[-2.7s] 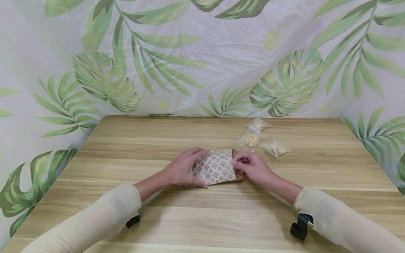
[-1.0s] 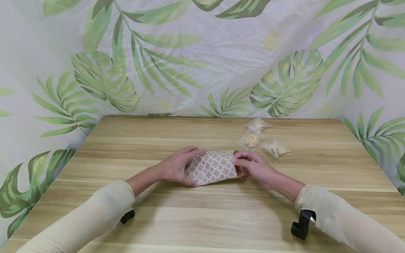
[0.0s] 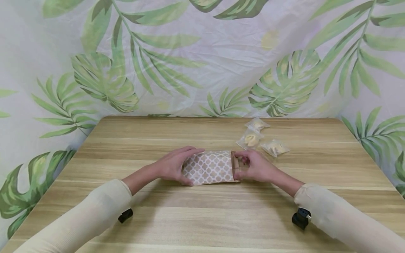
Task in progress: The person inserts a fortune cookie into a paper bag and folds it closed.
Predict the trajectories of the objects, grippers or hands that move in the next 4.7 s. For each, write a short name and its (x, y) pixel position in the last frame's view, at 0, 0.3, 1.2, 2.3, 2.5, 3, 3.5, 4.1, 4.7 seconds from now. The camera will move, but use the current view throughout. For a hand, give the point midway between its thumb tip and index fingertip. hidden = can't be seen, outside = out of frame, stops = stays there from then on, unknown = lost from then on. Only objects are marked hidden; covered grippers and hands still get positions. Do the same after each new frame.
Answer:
wrapped fortune cookie: (275, 148) (275, 148) (275, 148) (275, 148) (275, 148) (274, 147) (274, 146) (265, 147) (256, 151)
right hand: (226, 165) (226, 166) (229, 159) (263, 141) (266, 142) (266, 146) (265, 147) (257, 148) (249, 151)

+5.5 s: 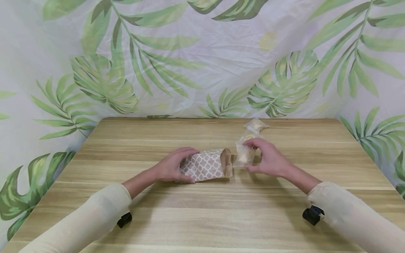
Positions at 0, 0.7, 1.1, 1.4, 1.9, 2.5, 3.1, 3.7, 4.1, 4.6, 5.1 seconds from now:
wrapped fortune cookie: (244, 156) (235, 159) (233, 162) (230, 162) (229, 163) (229, 162) (227, 163) (226, 164) (226, 164) hidden hidden
right hand: (237, 156) (229, 158) (225, 161) (222, 160) (220, 164) (220, 162) (219, 162) (222, 161) (220, 165) (215, 167) (221, 160)

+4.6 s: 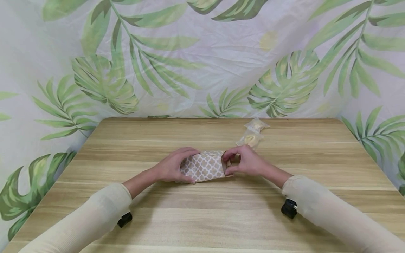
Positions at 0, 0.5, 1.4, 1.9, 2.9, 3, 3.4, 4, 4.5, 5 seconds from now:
wrapped fortune cookie: (250, 140) (250, 140) (250, 140) (250, 140) (249, 141) (249, 141) (249, 141) (250, 142) (246, 143) (240, 146)
right hand: (216, 167) (222, 160) (244, 140) (244, 141) (244, 143) (244, 142) (244, 142) (245, 143) (242, 145) (237, 148)

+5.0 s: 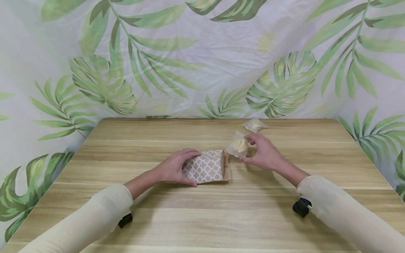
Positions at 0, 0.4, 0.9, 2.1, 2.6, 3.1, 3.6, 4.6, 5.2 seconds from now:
wrapped fortune cookie: (239, 145) (236, 148) (236, 148) (233, 160) (231, 162) (229, 163) (227, 162) (224, 162) (224, 163)
right hand: (236, 148) (233, 151) (233, 151) (229, 159) (227, 162) (226, 162) (224, 162) (217, 162) (219, 159)

